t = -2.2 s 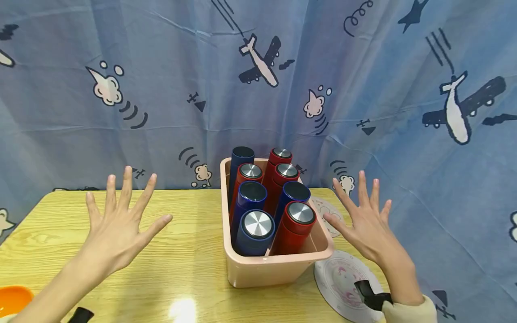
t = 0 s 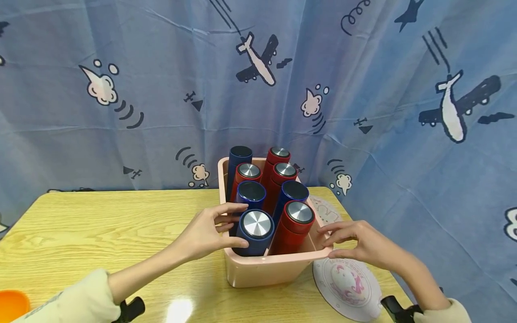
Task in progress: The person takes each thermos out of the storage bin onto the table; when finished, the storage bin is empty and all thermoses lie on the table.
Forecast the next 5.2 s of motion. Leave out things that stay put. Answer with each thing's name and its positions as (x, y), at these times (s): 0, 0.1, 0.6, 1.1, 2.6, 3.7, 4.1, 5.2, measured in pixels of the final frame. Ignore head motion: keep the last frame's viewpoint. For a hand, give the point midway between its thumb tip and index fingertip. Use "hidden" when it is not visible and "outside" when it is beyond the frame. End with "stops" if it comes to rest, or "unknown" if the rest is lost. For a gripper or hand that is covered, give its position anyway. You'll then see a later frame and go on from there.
matte navy thermos with silver lid: (254, 240) (254, 240) (254, 240) (254, 240) (254, 224) (243, 193) (225, 189) (175, 225)
left hand: (256, 224) (259, 224) (266, 226) (266, 227) (267, 205) (249, 146) (226, 137) (180, 194)

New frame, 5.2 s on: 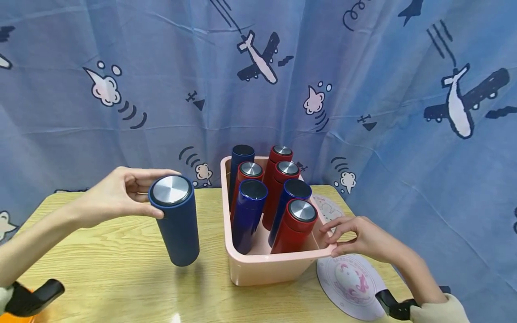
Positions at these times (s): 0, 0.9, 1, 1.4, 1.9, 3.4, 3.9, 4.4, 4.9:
matte navy thermos with silver lid: (177, 223) (181, 213) (178, 209) (178, 195) (181, 187) (177, 186) (179, 184) (180, 184) (184, 179)
left hand: (181, 193) (194, 184) (193, 180) (198, 167) (199, 161) (194, 156) stops

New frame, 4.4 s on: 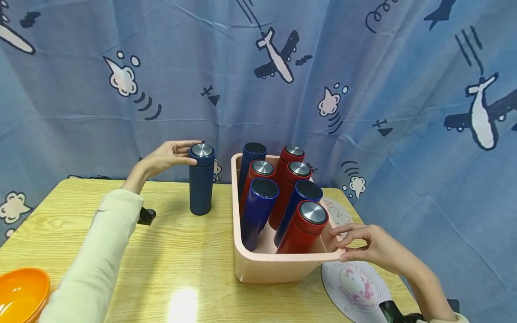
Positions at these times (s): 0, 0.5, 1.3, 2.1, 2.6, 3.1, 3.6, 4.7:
left hand: (208, 152) (206, 149) (197, 157) (224, 189) (250, 194) (265, 185) (269, 187) (275, 207)

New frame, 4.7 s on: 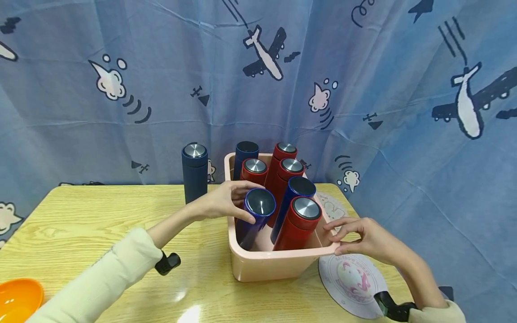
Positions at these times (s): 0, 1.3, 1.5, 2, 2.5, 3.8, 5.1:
glossy blue thermos with black lid: (254, 220) (251, 204) (250, 197) (250, 182) (221, 182) (169, 229) (159, 203)
left hand: (268, 205) (263, 173) (260, 162) (260, 136) (226, 129) (174, 197) (163, 174)

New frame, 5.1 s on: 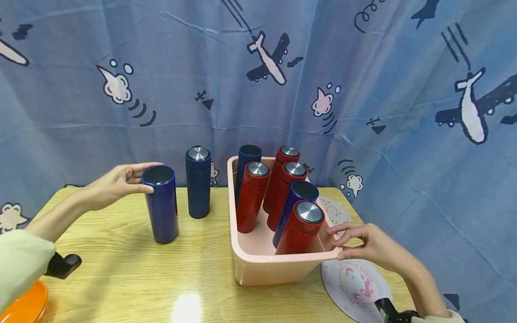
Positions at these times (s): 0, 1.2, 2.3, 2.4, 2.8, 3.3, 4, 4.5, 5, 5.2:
glossy blue thermos with black lid: (162, 205) (167, 188) (171, 185) stops
left hand: (167, 176) (167, 162) (161, 159) (160, 159) (149, 155) (147, 161) (179, 180) (217, 192) (247, 192) (252, 185)

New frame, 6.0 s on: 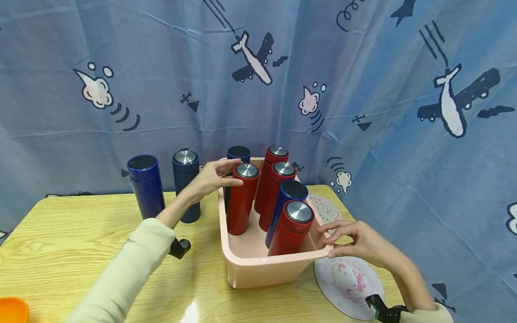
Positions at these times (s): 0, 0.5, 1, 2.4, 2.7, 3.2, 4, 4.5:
red thermos with silver lid: (242, 199) (242, 203) (240, 200) (219, 166) (198, 172) (182, 196) (181, 231) (186, 221)
left hand: (250, 171) (256, 178) (253, 170) (218, 120) (199, 125) (186, 155) (193, 199) (196, 192)

